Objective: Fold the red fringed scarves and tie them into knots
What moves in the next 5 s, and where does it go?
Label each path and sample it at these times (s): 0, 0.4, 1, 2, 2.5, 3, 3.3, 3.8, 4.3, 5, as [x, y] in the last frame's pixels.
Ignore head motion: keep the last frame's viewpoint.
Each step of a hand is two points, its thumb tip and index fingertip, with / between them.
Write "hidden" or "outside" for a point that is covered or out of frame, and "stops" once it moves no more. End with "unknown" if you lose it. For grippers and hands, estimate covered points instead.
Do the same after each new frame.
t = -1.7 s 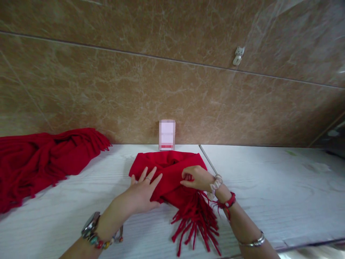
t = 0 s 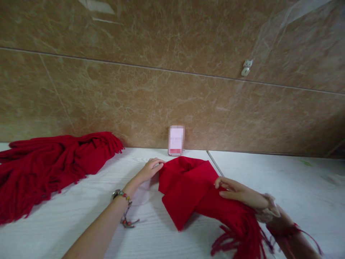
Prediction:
red fringed scarf: [194, 191] [199, 199] [198, 202] [190, 186] [190, 187] [191, 186] [189, 183] [189, 187] [190, 188] [192, 190]
left hand: [163, 166]/[166, 166] [167, 174]/[166, 177] [170, 185]/[176, 174] [174, 191]/[179, 183] [167, 204]/[178, 185] [181, 191]/[183, 179] [182, 193]/[183, 178] [159, 166]/[157, 157] [164, 177]/[166, 167] [183, 203]/[189, 185]

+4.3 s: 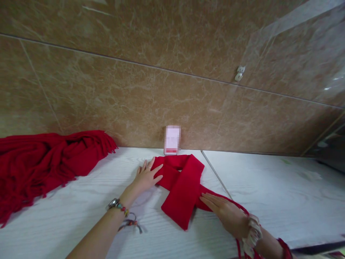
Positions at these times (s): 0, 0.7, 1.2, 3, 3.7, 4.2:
red fringed scarf: [186, 187] [188, 189] hidden [189, 189] [188, 188] [187, 179]
left hand: [160, 177]/[162, 167] [180, 202]/[185, 184] unknown
right hand: [219, 213]/[197, 200] [232, 213]/[211, 201] [264, 209]/[248, 207] [223, 210]/[218, 216] [207, 178]/[202, 173] unknown

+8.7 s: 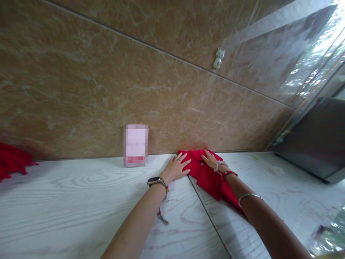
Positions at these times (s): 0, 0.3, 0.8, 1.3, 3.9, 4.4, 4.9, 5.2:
red fringed scarf: [210, 177] [218, 176] [259, 221] stops
red fringed scarf: [12, 160] [12, 160] [12, 160] outside [120, 201] [125, 201] [124, 195] [140, 190]
left hand: [189, 171]/[191, 161] [187, 178]/[187, 166] [142, 199]/[149, 186] unknown

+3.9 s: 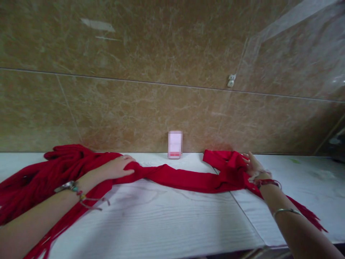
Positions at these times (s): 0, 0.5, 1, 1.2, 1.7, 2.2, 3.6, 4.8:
red fringed scarf: [170, 177] [173, 177] [170, 176] [180, 175] [180, 175] [181, 176] [186, 176] [181, 171]
left hand: [126, 172]/[133, 164] [118, 164]/[128, 161] [130, 162]/[138, 155] [169, 176]/[172, 167] [160, 184]/[165, 174] [158, 184]/[166, 178] [181, 168]/[184, 164] [172, 175]/[175, 166]
right hand: [242, 145]/[236, 150] [246, 146]/[245, 140] [229, 162]/[224, 156] [208, 171]/[202, 166] [226, 176]/[218, 169] [240, 179]/[225, 175] [222, 164]/[218, 165] unknown

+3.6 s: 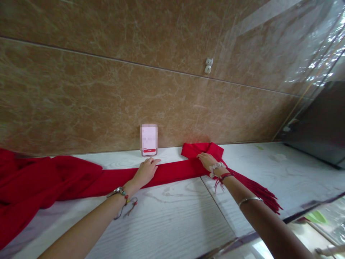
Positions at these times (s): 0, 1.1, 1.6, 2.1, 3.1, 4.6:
red fringed scarf: [164, 173] [157, 170] [143, 173] [159, 191] [165, 196] [155, 188]
left hand: [156, 166]/[160, 161] [144, 176]/[149, 166] unknown

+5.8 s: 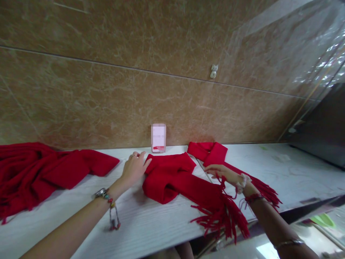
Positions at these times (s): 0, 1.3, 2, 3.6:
red fringed scarf: [175, 180] [167, 169] [168, 164] [162, 174]
left hand: [152, 161]/[149, 156] [157, 191]/[160, 177] [170, 176]/[173, 174] [132, 175]/[137, 177]
right hand: [204, 170]/[202, 168] [177, 160]/[167, 159] [182, 164]/[172, 160] [178, 166]/[169, 164]

